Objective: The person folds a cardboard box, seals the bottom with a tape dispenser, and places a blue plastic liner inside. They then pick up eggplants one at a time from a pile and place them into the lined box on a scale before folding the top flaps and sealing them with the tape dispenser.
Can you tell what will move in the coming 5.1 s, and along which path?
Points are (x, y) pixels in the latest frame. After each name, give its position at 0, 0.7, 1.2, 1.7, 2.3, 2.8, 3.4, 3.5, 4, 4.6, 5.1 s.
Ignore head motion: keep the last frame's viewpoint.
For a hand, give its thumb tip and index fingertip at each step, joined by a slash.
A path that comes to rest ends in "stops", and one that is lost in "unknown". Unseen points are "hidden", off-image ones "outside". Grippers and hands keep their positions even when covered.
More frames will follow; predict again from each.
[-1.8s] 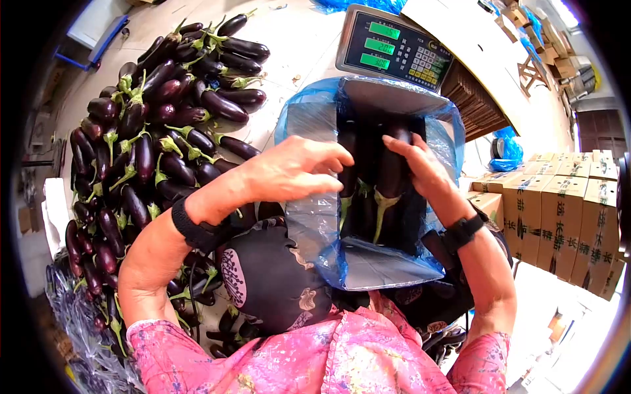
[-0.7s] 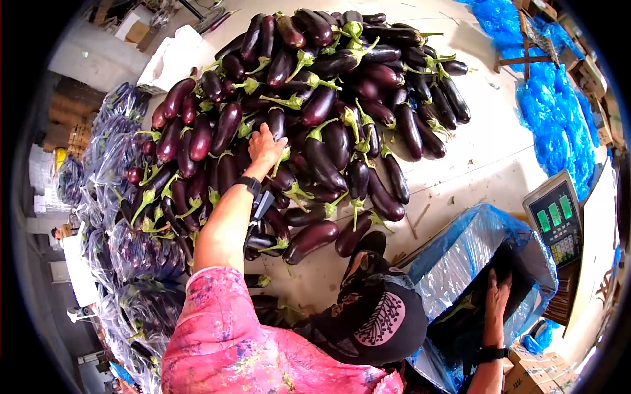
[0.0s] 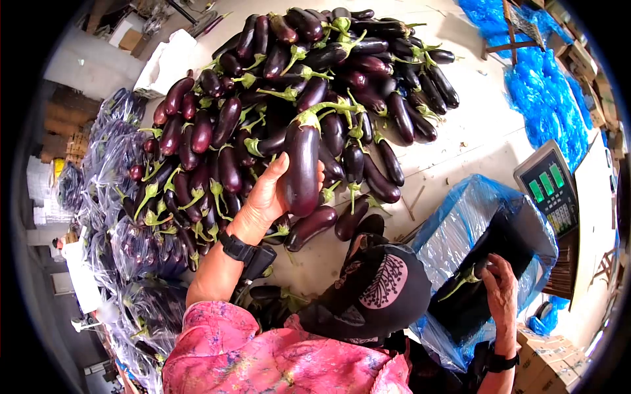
dark glossy eggplant: (481, 268) (480, 268) (484, 265) (483, 265) hidden hidden (489, 258) (491, 260) (494, 265) stops
plump purple eggplant: (302, 167) (242, 322) (258, 328) hidden hidden hidden hidden hidden hidden hidden hidden
thick dark eggplant with long stem: (275, 225) (275, 225) (275, 225) (260, 235) (480, 254) (462, 306) (450, 278) (449, 282) (445, 290) (455, 293) (455, 293)
left hand: (281, 153)/(315, 150) (251, 325)/(252, 311) (261, 315)/(257, 308) (263, 234)/(249, 217) (543, 271)/(542, 240) (505, 308)/(498, 295) (491, 280)/(484, 256) (488, 285)/(482, 256) (462, 279)/(463, 264) (431, 135)/(430, 125) (356, 168)/(370, 145)
right hand: (486, 274)/(489, 258) (464, 286)/(464, 270) (461, 292)/(460, 276) (494, 283)/(498, 270) (521, 290)/(523, 274) (511, 292)/(494, 289) (464, 297)/(463, 295) (473, 301)/(471, 298) (477, 305)/(479, 292) (470, 296)/(475, 281) (462, 294)/(463, 275)

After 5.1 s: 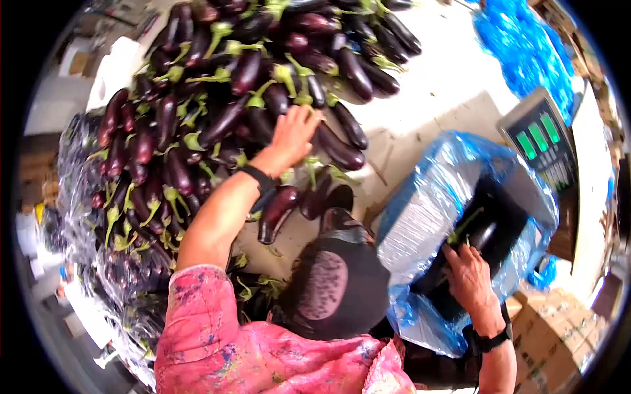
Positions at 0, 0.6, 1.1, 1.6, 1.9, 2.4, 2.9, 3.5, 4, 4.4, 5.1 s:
short dark purple eggplant: (304, 131) (293, 126) (483, 292) (424, 273) (426, 272) (434, 273) (424, 273) stops
reddish purple eggplant: (262, 187) (262, 187) (262, 187) (262, 187) (262, 187) (262, 187) (265, 194) (515, 294) (467, 284) (477, 295) (483, 288)
left hand: (307, 140)/(318, 112) (292, 139)/(292, 103) (442, 327)/(494, 326) (431, 260)/(455, 241) (363, 185)/(376, 159) (256, 213)/(254, 204) (266, 198)/(269, 177) (529, 303)/(548, 241) (471, 289)/(488, 240) (515, 244)/(510, 216) (384, 170)/(380, 160)
right hand: (448, 271)/(447, 249) (454, 276)/(458, 261) (525, 255)/(506, 238) (430, 271)/(453, 240) (424, 282)/(449, 235) (419, 276)/(442, 239) (490, 270)/(501, 248) (525, 280)/(531, 264) (507, 291)/(515, 280) (491, 286)/(501, 281) (499, 287)/(513, 266)

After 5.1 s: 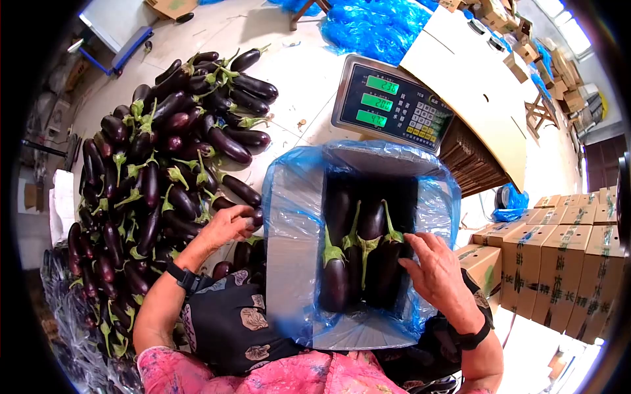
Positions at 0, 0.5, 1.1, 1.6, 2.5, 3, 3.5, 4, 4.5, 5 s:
long curved purple eggplant: (237, 211) (237, 211) (245, 204) (216, 148) (343, 218) (341, 219) (350, 220) (349, 219) (354, 226) (354, 226)
left hand: (250, 220)/(254, 212) (235, 259)/(234, 247) (243, 219)/(244, 196) (170, 126)/(234, 115) (289, 212)/(295, 204) (300, 224)/(304, 207) (303, 223)/(305, 207) (307, 221)/(306, 205) (253, 207)/(260, 197) (251, 209)/(260, 208)
right hand: (407, 263)/(410, 236) (395, 265)/(395, 241) (392, 250)/(394, 228) (382, 263)/(381, 238) (334, 240)/(363, 211) (335, 241)/(362, 207) (341, 244)/(370, 208) (340, 239)/(369, 204) (380, 246)/(407, 204) (434, 224)/(453, 198)

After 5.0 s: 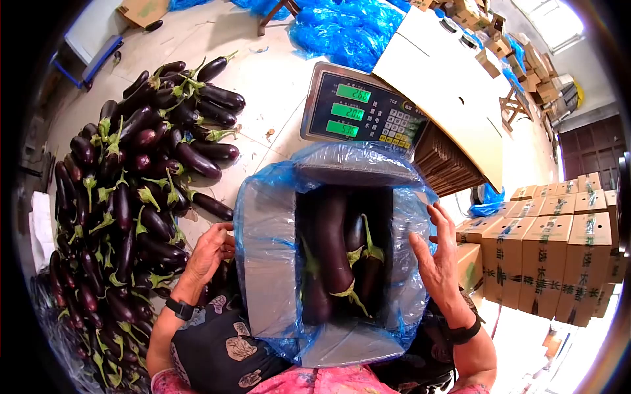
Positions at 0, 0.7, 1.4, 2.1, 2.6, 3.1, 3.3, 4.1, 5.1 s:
blue plastic liner: (337, 254) (337, 254) (338, 260) (349, 266) (342, 269) (342, 278) (336, 290) (344, 282) (351, 269)
long curved purple eggplant: (330, 239) (330, 239) (330, 239) (330, 239) (330, 239) (330, 239) (330, 239) (330, 239) (336, 269)
left hand: (224, 231)/(233, 228) (221, 257)/(224, 252) (283, 191)/(284, 154) (301, 204)/(304, 193) (265, 200)/(264, 154) (271, 274)/(280, 266) (323, 341)/(331, 332) (277, 206)/(302, 185) (332, 272)/(343, 264)
right hand: (413, 236)/(431, 207) (364, 292)/(370, 273) (410, 207)/(432, 173) (416, 235)/(417, 234) (415, 252)/(432, 230) (402, 289)/(403, 287) (360, 321)/(361, 314) (426, 285)/(435, 275) (332, 295)/(356, 279)

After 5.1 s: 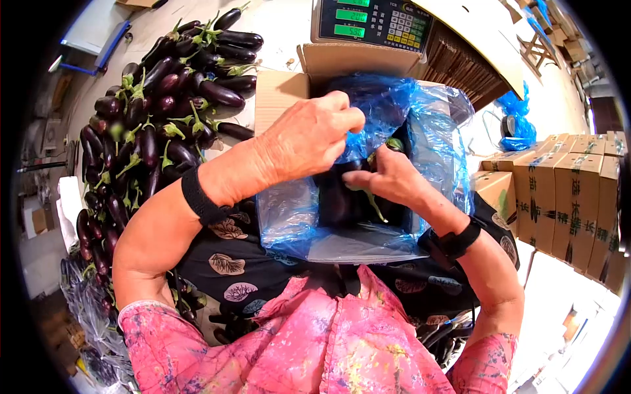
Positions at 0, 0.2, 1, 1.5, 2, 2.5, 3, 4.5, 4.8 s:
blue plastic liner: (367, 153) (367, 154) (365, 158) (365, 160) (362, 161) (368, 162) (366, 177) (385, 158) (363, 155)
long curved purple eggplant: (352, 158) (346, 155) (358, 152) (360, 153) (347, 158) (345, 140) (358, 135) hidden hidden
left hand: (340, 137)/(351, 128) (335, 137)/(342, 132) (321, 165)/(325, 163) (315, 168)/(323, 166) (311, 161)/(318, 159) (321, 193)/(331, 187) (285, 214)/(327, 163) (396, 143)/(394, 122) (373, 126)/(380, 120)
right hand: (348, 181)/(374, 169) (337, 175)/(355, 168) (356, 176)/(374, 157) (358, 173)/(376, 165) (348, 189)/(369, 156) (352, 187)/(365, 167) (429, 147)/(429, 128) (355, 173)/(360, 167) (371, 181)/(373, 179)

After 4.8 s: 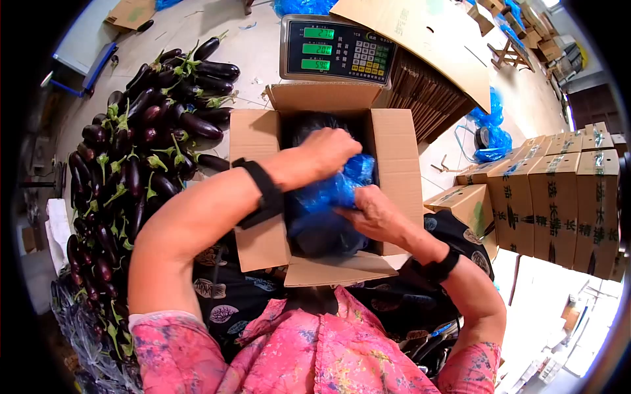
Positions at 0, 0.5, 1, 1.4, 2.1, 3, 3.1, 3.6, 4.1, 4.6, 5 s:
cardboard box: (328, 185) (328, 185) (328, 185) (328, 185) (328, 189) (329, 185) (329, 185) (330, 183) (326, 186) (323, 185) (314, 177)
blue plastic liner: (330, 187) (320, 178) (316, 177) (324, 188) (330, 215) (341, 191) (341, 190) (332, 190) (285, 189) stops
left hand: (340, 158)/(346, 152) (345, 207)/(346, 204) (320, 257)/(330, 251) (308, 114)/(317, 104) (327, 183)/(337, 141) (325, 225)/(337, 176) (322, 231)/(336, 184) (322, 229)/(334, 179) (320, 229)/(332, 183) (259, 125)/(260, 98) (308, 108)/(283, 62)
right hand: (338, 211)/(340, 209) (346, 162)/(333, 148) (339, 189)/(336, 188) (348, 202)/(343, 183) (352, 269)/(348, 238) (342, 221)/(350, 199) (346, 226)/(351, 199) (361, 195)/(355, 177) (345, 242)/(362, 194) (324, 247)/(331, 203) (310, 230)/(313, 194)

